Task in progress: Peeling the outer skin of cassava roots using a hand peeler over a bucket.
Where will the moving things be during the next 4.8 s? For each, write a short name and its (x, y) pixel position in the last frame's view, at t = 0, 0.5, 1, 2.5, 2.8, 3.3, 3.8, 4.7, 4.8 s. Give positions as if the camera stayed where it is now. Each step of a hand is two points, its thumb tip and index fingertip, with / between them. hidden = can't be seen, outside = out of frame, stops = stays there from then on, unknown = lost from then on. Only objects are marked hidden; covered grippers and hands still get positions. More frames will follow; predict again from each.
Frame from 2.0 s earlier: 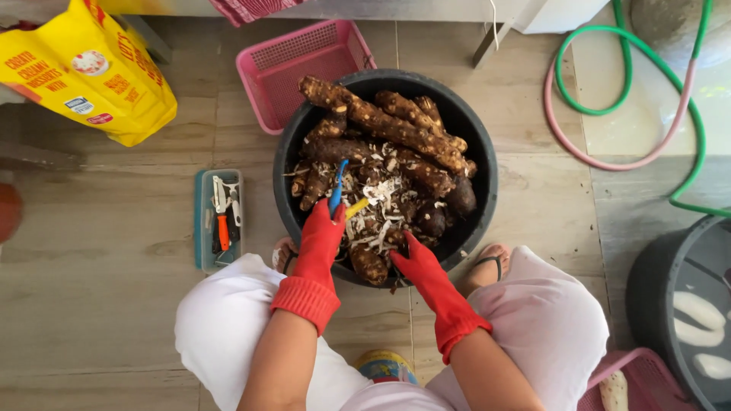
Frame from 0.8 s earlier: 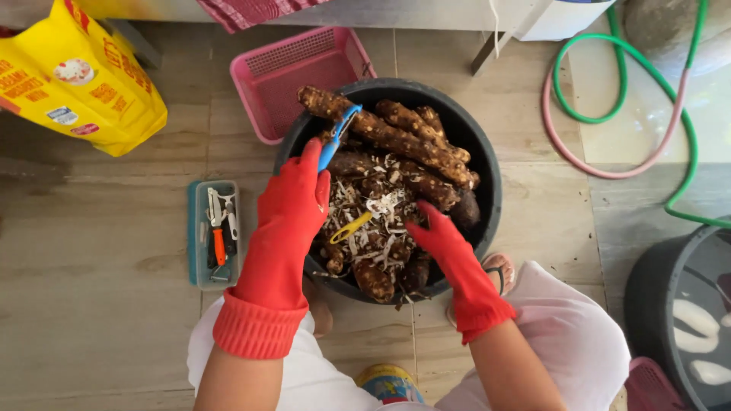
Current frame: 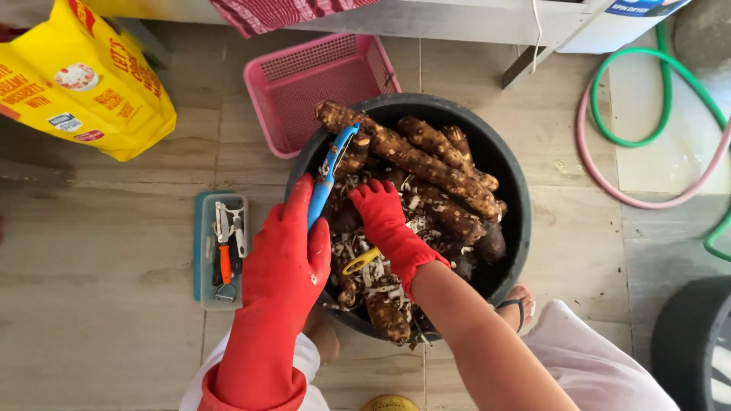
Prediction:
blue hand peeler: (329, 171) (369, 178) (372, 199) (391, 247) stops
yellow-handled knife: (363, 260) (363, 260) (363, 260) (584, 276) (557, 260) (564, 269) (563, 268) (555, 267) (553, 265)
thick dark brown cassava root: (352, 187) (449, 210) (552, 253) (524, 250) (519, 253) (528, 260) (529, 258) (510, 247) (505, 242)
left hand: (320, 226)/(306, 183) (375, 235)/(354, 200) (377, 239)/(373, 220) (515, 251)/(522, 193) (535, 283)/(509, 177) (539, 281)/(521, 183) (537, 279)/(520, 187) (530, 269)/(522, 202) (528, 264)/(520, 203)
right hand: (370, 223)/(356, 198) (428, 226)/(445, 192) (529, 268)/(545, 223) (496, 256)/(511, 211) (487, 253)/(511, 214) (489, 271)/(521, 220) (507, 254)/(526, 220) (495, 260)/(502, 229) (491, 248)/(504, 218)

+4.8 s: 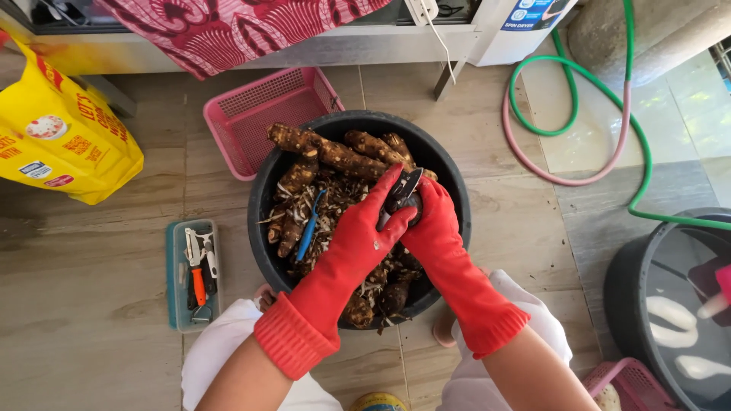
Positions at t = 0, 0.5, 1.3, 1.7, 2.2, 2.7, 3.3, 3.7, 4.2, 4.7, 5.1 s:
yellow-handled knife: (401, 193) (386, 199) (367, 201) (400, 202) (384, 194) (379, 201) (366, 179) (374, 193) (348, 161) (347, 168) (355, 179)
thick dark brown cassava root: (409, 207) (422, 189) (433, 185) (423, 177) (404, 192) (402, 188) (390, 194) (393, 193) (381, 184) (382, 188) (386, 184)
left hand: (413, 213)/(400, 167) (395, 217)/(390, 174) (380, 195)/(372, 182) (422, 214)/(396, 171) (407, 206)/(367, 202) (400, 197)/(391, 210) (388, 193)/(349, 191) (399, 195)/(373, 202) (373, 177)/(335, 167) (367, 182)/(330, 178) (381, 180)/(366, 189)
right hand: (399, 214)/(405, 188) (395, 211)/(409, 163) (465, 155)/(447, 146) (421, 163)/(409, 170) (416, 175)/(402, 156) (413, 173)/(398, 151) (366, 231)/(392, 162) (372, 229)/(402, 162) (377, 232)/(398, 164) (381, 227)/(397, 166) (382, 225)/(406, 166)

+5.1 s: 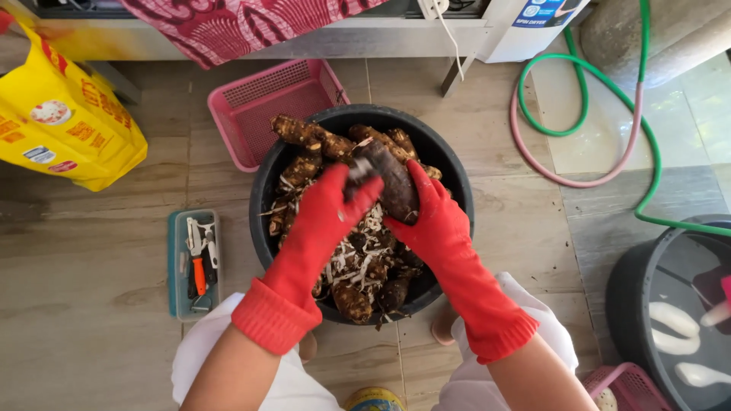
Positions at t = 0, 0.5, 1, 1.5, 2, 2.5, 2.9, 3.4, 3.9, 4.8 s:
yellow-handled knife: (359, 175) (338, 168) (354, 183) (372, 183) (393, 210) (403, 200) (385, 185) (394, 193) (369, 173) (374, 174)
thick dark brown cassava root: (389, 180) (405, 187) (411, 166) (409, 167) (409, 164) (404, 167) (400, 176) (400, 172) (397, 186) (398, 196)
left hand: (384, 177)/(369, 185) (360, 176)/(338, 166) (373, 181)/(369, 179) (386, 184)/(379, 161) (391, 225)/(397, 174) (406, 217)/(409, 179) (393, 189)/(388, 158) (392, 210)/(387, 164) (384, 182)/(370, 153) (382, 189)/(361, 139)
right hand: (384, 223)/(411, 163) (382, 222)/(404, 165) (411, 196)/(410, 158) (398, 211)/(403, 167) (379, 231)/(417, 157) (378, 251)/(419, 164) (376, 216)/(409, 165) (390, 236)/(412, 188) (391, 243)/(414, 185) (400, 245)/(414, 185)

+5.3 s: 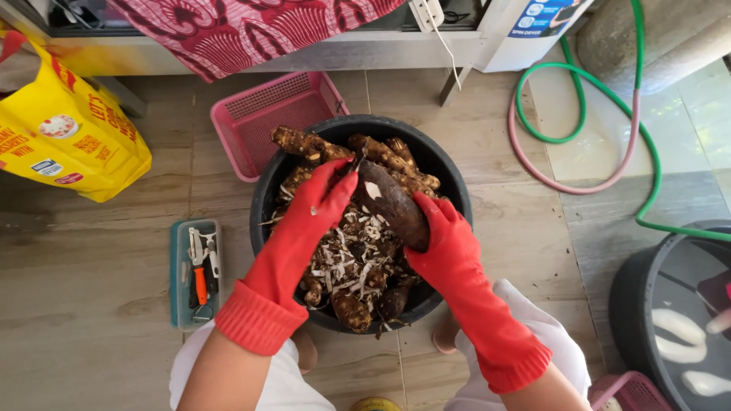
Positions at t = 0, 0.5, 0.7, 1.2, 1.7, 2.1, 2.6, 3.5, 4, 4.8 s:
yellow-handled knife: (348, 171) (364, 183) (362, 184) (366, 186) (408, 220) (415, 247) (400, 204) (406, 210) (421, 237) (426, 238)
thick dark brown cassava root: (392, 205) (403, 205) (401, 203) (403, 189) (415, 180) (423, 176) (411, 184) (445, 181) (456, 179) (443, 188)
left hand: (359, 180)/(354, 164) (374, 196)/(355, 168) (373, 191)/(350, 175) (371, 190)/(363, 179) (413, 236)/(408, 174) (410, 271)/(407, 204) (403, 221)/(392, 171) (406, 226)/(415, 182) (429, 256)/(433, 196) (428, 262)/(431, 210)
right hand: (405, 253)/(415, 195) (436, 231)/(422, 189) (439, 228)/(423, 187) (399, 243)/(422, 188) (439, 190)/(410, 178) (440, 183)/(417, 185) (445, 194)/(418, 196) (476, 167)/(423, 185) (491, 171)/(424, 164) (463, 181)/(423, 187)

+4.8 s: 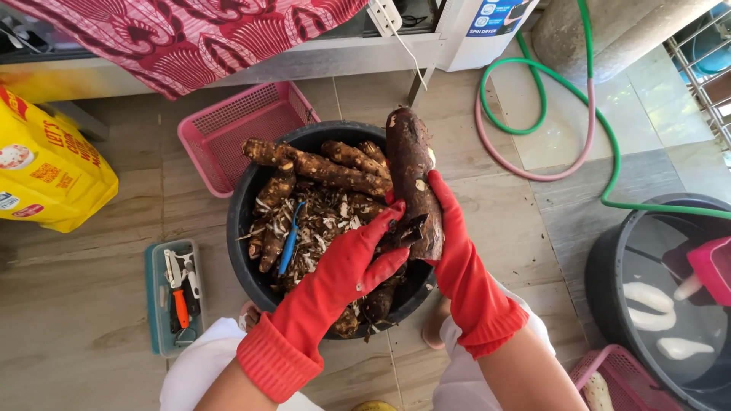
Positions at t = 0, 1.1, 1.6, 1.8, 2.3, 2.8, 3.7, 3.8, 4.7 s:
yellow-handled knife: (401, 233) (405, 243) (404, 239) (398, 220) (406, 243) (377, 198) (376, 193) (374, 191) (342, 197)
thick dark brown cassava root: (413, 183) (417, 182) (413, 189) (408, 192) (414, 193) (416, 192) (394, 201) (393, 200) (416, 188)
left hand: (405, 255)/(403, 205) (401, 273)/(396, 208) (405, 262)/(403, 207) (400, 247)/(396, 211) (403, 261)/(404, 202) (372, 214)/(386, 171) (371, 211)/(363, 165) (368, 214)/(359, 166) (339, 191)/(320, 157)
right hand: (432, 174)/(395, 184) (444, 171)/(396, 177) (431, 169)/(388, 180) (429, 172)/(382, 186) (436, 167)/(391, 169) (434, 173)/(398, 184) (388, 184)/(397, 169) (383, 180)/(393, 168) (422, 168)/(421, 168)

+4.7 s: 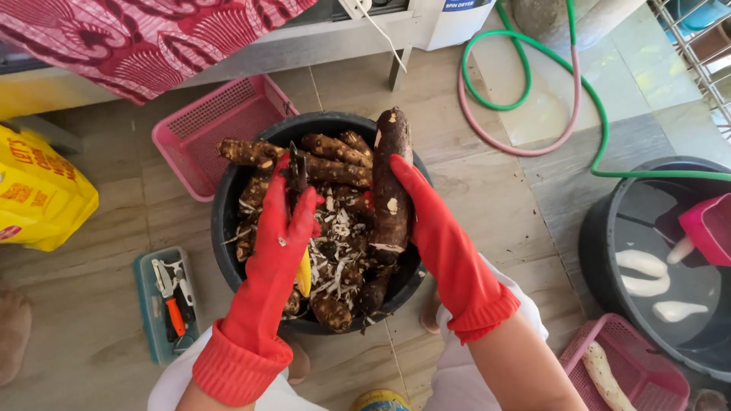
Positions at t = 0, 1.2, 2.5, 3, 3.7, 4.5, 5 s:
yellow-handled knife: (299, 205) hidden (349, 285) stops
thick dark brown cassava root: (392, 183) (406, 183) (326, 206) (323, 228) (308, 234) stops
left hand: (311, 192)/(289, 158) (344, 244)/(335, 212) (268, 186)/(264, 170) (275, 181)/(276, 167) (266, 182)/(280, 177) (271, 182)/(279, 170) (272, 182)/(281, 167)
right hand: (394, 162)/(397, 160) (394, 153)/(404, 154) (375, 185)/(360, 182) (351, 252)/(329, 217) (333, 281)/(315, 239) (324, 280)/(315, 243) (325, 277)/(320, 238)

